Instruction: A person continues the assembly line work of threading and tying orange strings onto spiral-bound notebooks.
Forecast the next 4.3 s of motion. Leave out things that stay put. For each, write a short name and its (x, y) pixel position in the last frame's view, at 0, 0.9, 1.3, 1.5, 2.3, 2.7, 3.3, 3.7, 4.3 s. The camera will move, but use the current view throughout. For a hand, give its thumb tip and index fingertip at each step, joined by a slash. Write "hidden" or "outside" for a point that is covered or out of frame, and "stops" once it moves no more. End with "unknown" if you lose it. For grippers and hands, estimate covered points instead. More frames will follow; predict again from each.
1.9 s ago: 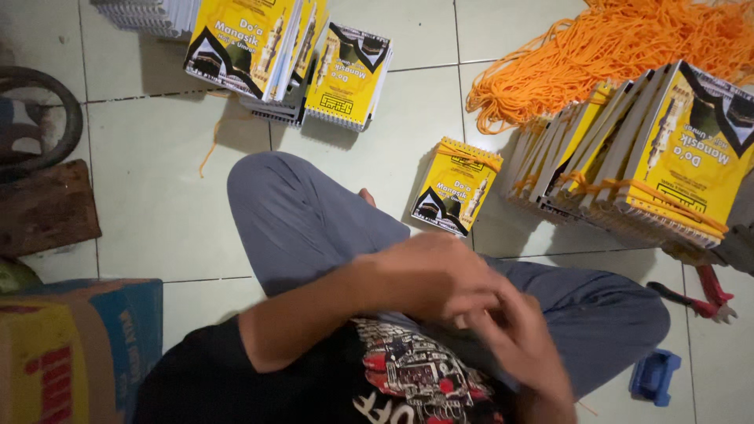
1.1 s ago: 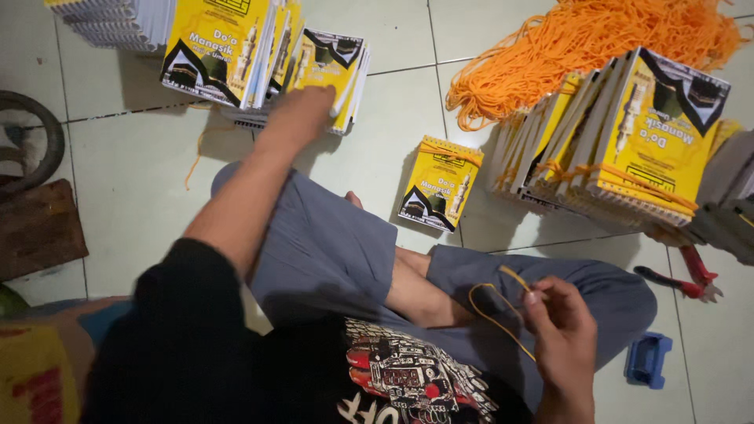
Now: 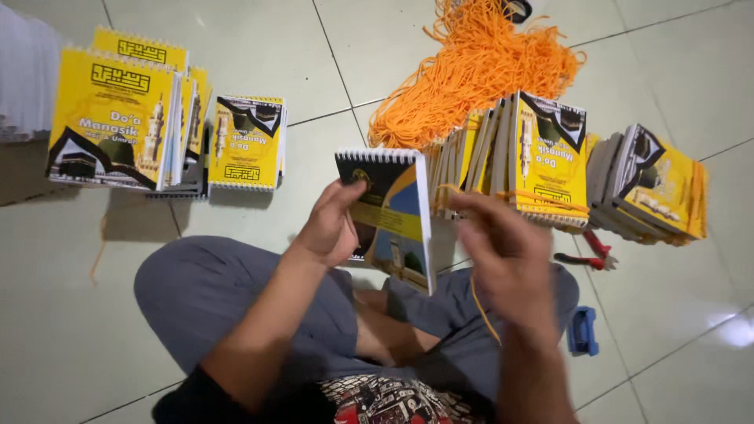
yellow spiral-bound notebook: (386, 218) (343, 223) (358, 228) (364, 231) (382, 239) (385, 238) (396, 240) stops
orange string: (477, 294) (426, 254) (427, 265) (430, 270) (405, 202) (414, 206) (441, 230) (434, 217) (409, 220)
left hand: (364, 194)/(377, 182) (367, 195)/(386, 191) (370, 198)/(386, 195) (370, 203)/(387, 198) (381, 217)/(397, 200) (383, 219)/(396, 203) (389, 225)/(396, 208) (391, 222)/(399, 207) (381, 205)/(405, 202)
right hand: (455, 234)/(456, 203) (437, 183)/(447, 178) (418, 205)/(420, 210) (425, 226)/(427, 230) (443, 232)/(419, 210) (451, 237)/(433, 215) (444, 241)/(457, 242) (443, 248)/(447, 213) (407, 250)/(414, 224)

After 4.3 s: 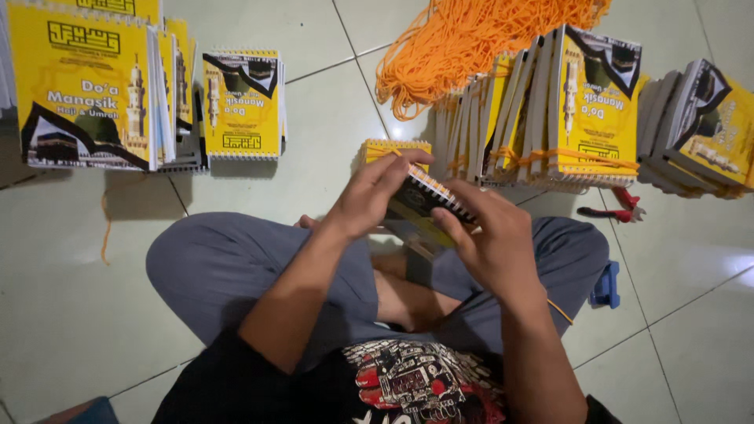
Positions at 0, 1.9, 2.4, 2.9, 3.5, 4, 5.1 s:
yellow spiral-bound notebook: (424, 212) (436, 186) stops
orange string: (436, 187) (496, 288) (538, 305) (516, 265) (495, 234) (495, 231) (477, 266)
left hand: (405, 172)/(430, 166) (381, 204)/(388, 213) (524, 302)/(510, 306) (503, 249)/(503, 244) (514, 254)/(517, 256) (507, 253)/(510, 256) (458, 282)/(465, 281)
right hand: (435, 220)/(442, 191) (546, 389)/(545, 375) (556, 316)/(570, 324) (588, 299)/(587, 298) (513, 256)/(523, 247) (504, 254)/(509, 248) (503, 262)/(502, 257)

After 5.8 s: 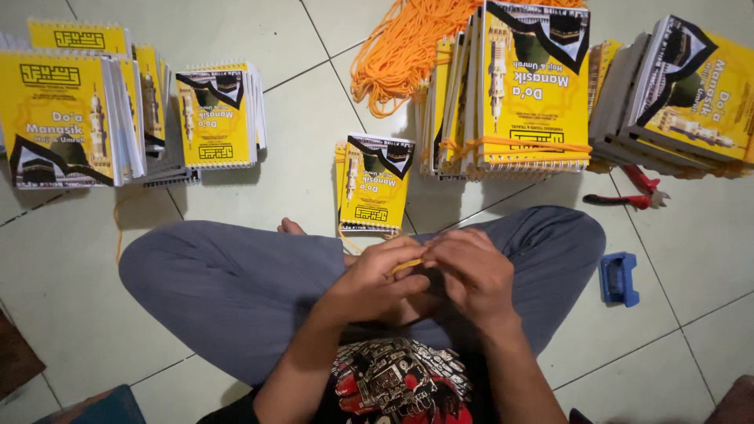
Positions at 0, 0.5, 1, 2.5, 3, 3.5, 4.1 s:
orange string: (409, 264) (413, 258) (438, 252) (410, 256) (435, 260) (424, 265) (412, 259)
left hand: (430, 282)/(438, 263) (438, 278)/(422, 258) (434, 267)/(443, 265) (410, 271)/(414, 260) (424, 277)/(433, 265) (426, 274)/(430, 268) (426, 263)/(406, 273)
right hand: (434, 262)/(425, 264) (433, 262)/(434, 260) (440, 262)/(445, 249) (420, 268)/(423, 262) (435, 266)/(441, 266) stops

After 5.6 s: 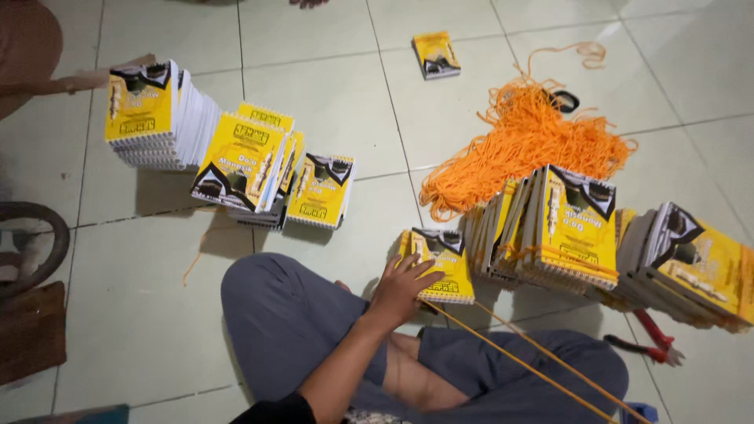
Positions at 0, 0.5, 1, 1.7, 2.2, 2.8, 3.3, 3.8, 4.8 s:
yellow spiral-bound notebook: (441, 266) (370, 271) (242, 134) (538, 369) (525, 417) (461, 399) (457, 393) (452, 402) (449, 410)
orange string: hidden hidden hidden (579, 284) (546, 380) (474, 348) (485, 356) (479, 370) (473, 373)
left hand: (418, 308)/(441, 280) (350, 235)/(358, 231) (217, 79)/(230, 97) (480, 336)/(503, 327) (472, 416)/(524, 391) (461, 360)/(484, 368) (477, 361)/(485, 352) (473, 368)/(474, 377) (469, 369)/(467, 374)

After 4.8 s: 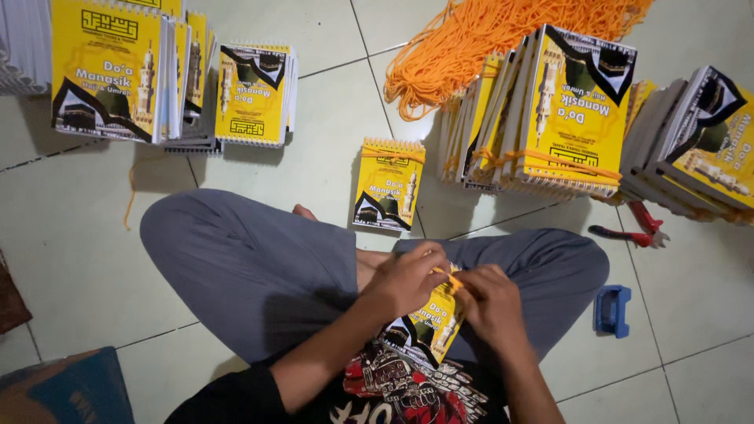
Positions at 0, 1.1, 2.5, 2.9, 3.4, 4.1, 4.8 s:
yellow spiral-bound notebook: (426, 320) (425, 320) (400, 192) (387, 178) (395, 182) stops
orange string: (452, 280) (443, 277) (404, 240) (381, 218) (386, 223) stops
left hand: (446, 280)/(445, 284) (441, 282)/(439, 284) (421, 157)/(424, 122) (386, 177)/(350, 164) (403, 104)/(390, 87) (369, 86)/(378, 81) (391, 100)/(397, 91)
right hand: (456, 295)/(455, 288) (459, 285)/(456, 283) (385, 260)/(381, 252) (431, 213)/(448, 200) (434, 198)/(425, 198) (430, 211)/(420, 218) (419, 212)/(416, 212)

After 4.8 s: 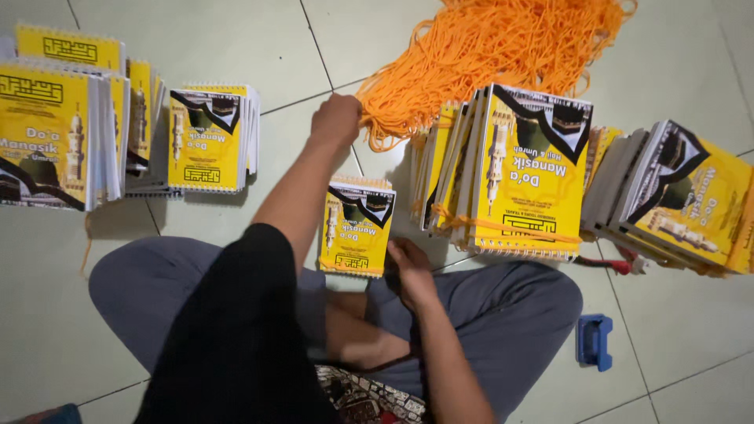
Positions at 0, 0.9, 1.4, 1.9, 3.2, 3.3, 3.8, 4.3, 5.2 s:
yellow spiral-bound notebook: (205, 139) (205, 139) (205, 139) (205, 139) (243, 266) (269, 338) (300, 283) (304, 300) (308, 305)
orange string: hidden (394, 404) (326, 412) (393, 420) (378, 408) (378, 408) (378, 408) (357, 336) (342, 333)
left hand: (356, 133)/(362, 123) (326, 391)/(303, 389) (162, 328)/(121, 352) (325, 385)/(316, 387) (247, 275)/(250, 247) (269, 322)/(281, 291) (287, 249)/(303, 230) (289, 257)/(311, 246) (294, 268)/(319, 243)
right hand: (391, 246)/(390, 244) (460, 415)/outside unknown

